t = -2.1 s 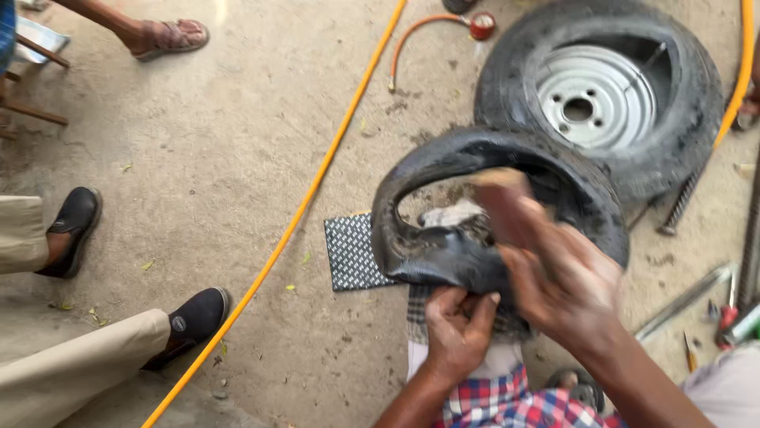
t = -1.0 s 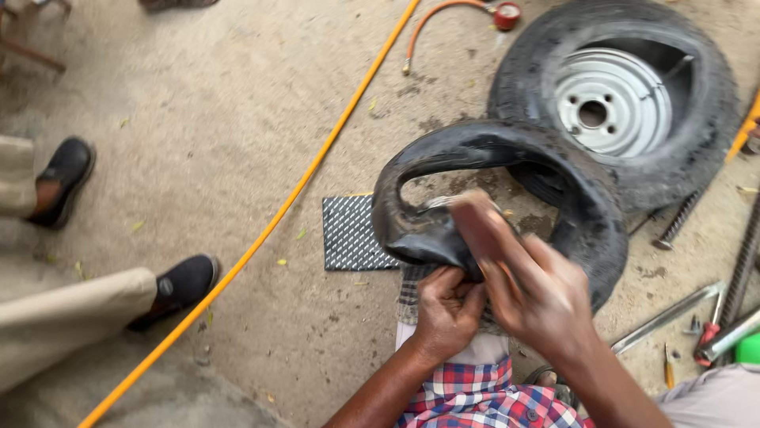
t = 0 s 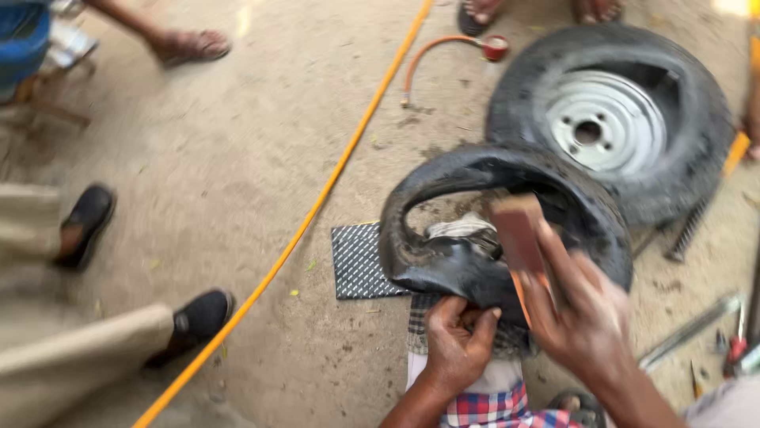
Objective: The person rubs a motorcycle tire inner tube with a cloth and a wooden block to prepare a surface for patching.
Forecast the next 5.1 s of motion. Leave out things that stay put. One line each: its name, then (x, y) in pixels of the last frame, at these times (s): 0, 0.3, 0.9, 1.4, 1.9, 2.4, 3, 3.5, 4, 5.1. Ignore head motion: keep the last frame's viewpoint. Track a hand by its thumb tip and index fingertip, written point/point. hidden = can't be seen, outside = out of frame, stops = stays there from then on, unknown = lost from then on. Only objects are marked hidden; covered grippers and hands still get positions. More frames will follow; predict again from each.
black rubber inner tube: (477, 269) (464, 267) (455, 255) (451, 263) (453, 260) (451, 256) (478, 271) (474, 275) (459, 256) (451, 259)
wooden block with red sandpaper: (524, 256) (481, 232) (498, 296) (489, 280) (478, 240) (508, 276) (523, 232) (526, 273) (496, 306) (460, 215)
left hand: (489, 304)/(487, 296) (494, 308)/(484, 308) (488, 309)/(484, 302) (486, 308)/(483, 304) (492, 310)/(488, 305) (468, 298)/(462, 277) (483, 304)/(486, 292) (476, 303)/(479, 289) (476, 305)/(478, 299) (475, 301)/(475, 297)
right hand: (517, 280)/(529, 229) (504, 276)/(510, 226) (507, 302)/(512, 255) (490, 291)/(488, 232) (495, 280)/(491, 225) (538, 311)/(538, 270) (517, 272)/(524, 226) (518, 291)/(526, 249) (511, 306)/(509, 258) (474, 272)/(465, 226)

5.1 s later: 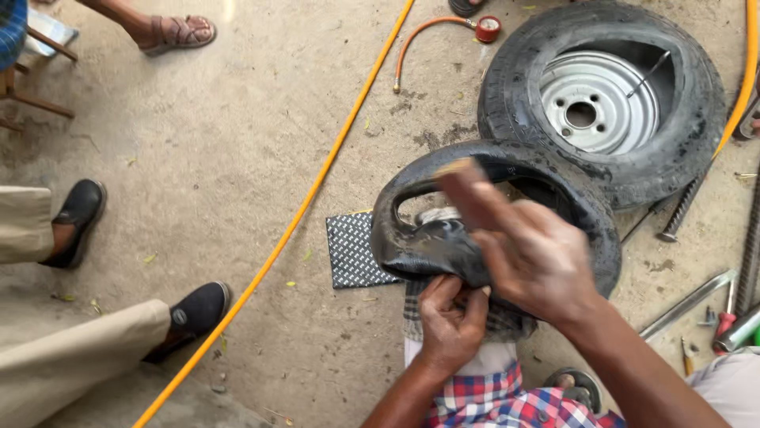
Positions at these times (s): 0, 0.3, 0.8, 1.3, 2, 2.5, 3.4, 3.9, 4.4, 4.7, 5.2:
black rubber inner tube: (461, 250) (440, 255) (461, 254) (492, 263) (483, 266) (470, 254) (438, 249) (479, 272) (467, 247) (449, 248) (477, 259)
wooden block with red sandpaper: (476, 204) (470, 248) (475, 217) (559, 252) (539, 280) (526, 273) (441, 231) (513, 236) (524, 289) (455, 213) (521, 234)
left hand: (482, 294)/(482, 290) (478, 294)/(476, 291) (484, 299)/(480, 295) (477, 287)/(483, 283) (441, 254)/(464, 253) (434, 252)/(466, 254) (451, 261)/(478, 264) (460, 272)/(482, 271) (459, 267)/(477, 262) (462, 270)/(481, 272) (471, 272)/(492, 275)
right hand: (485, 265)/(482, 216) (487, 279)/(481, 231) (497, 262)/(496, 210) (556, 283)/(575, 241) (544, 300)/(566, 250) (543, 300)/(557, 250) (478, 264)/(464, 213) (511, 267)/(522, 211) (531, 311)/(532, 256) (472, 253)/(460, 196) (508, 263)/(512, 200)

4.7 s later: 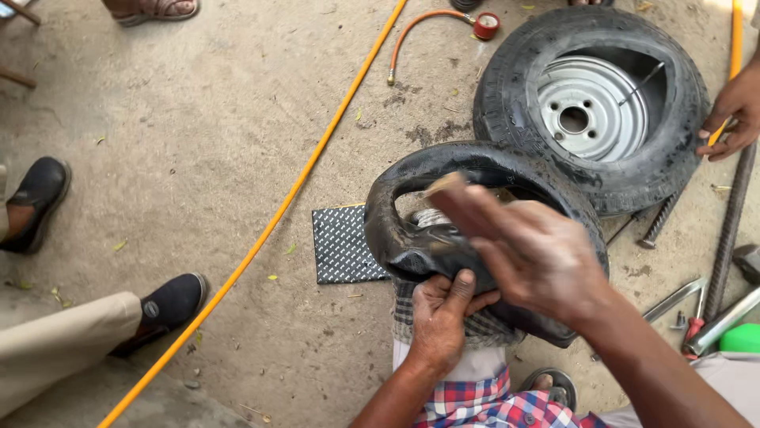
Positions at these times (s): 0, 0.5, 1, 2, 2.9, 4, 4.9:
black rubber inner tube: (454, 250) (482, 263) (477, 259) (452, 259) (465, 259) (486, 261) (473, 254)
wooden block with red sandpaper: (470, 216) (538, 243) (534, 300) (479, 246) (503, 261) (549, 305) (528, 298)
left hand: (466, 273)/(484, 276) (476, 277)/(495, 280) (488, 288)/(503, 292) (473, 282)/(490, 283) (494, 302)/(498, 288) (505, 305)/(508, 289) (496, 300)/(499, 287)
right hand: (484, 259)/(479, 200) (520, 271)/(533, 208) (533, 297)/(547, 243) (497, 280)/(496, 224) (511, 285)/(525, 234) (539, 297)/(564, 247) (520, 305)/(529, 249)

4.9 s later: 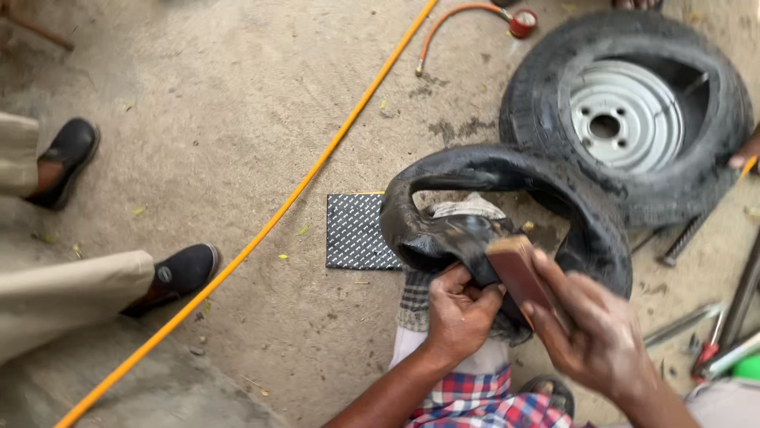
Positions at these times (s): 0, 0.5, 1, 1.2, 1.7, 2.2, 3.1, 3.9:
black rubber inner tube: (473, 240) (468, 244) (461, 245) (481, 246) (477, 246) (478, 251) (472, 245) (488, 243)
wooden block with red sandpaper: (525, 283) (513, 261) (484, 221) (556, 248) (528, 297) (528, 286) (522, 270) (539, 298)
right hand: (517, 290)/(525, 233) (520, 285)/(527, 232) (502, 255)/(503, 199) (538, 261)/(558, 209) (527, 284)/(544, 225) (519, 299)/(531, 247) (517, 294)/(529, 239) (534, 308)/(555, 259)

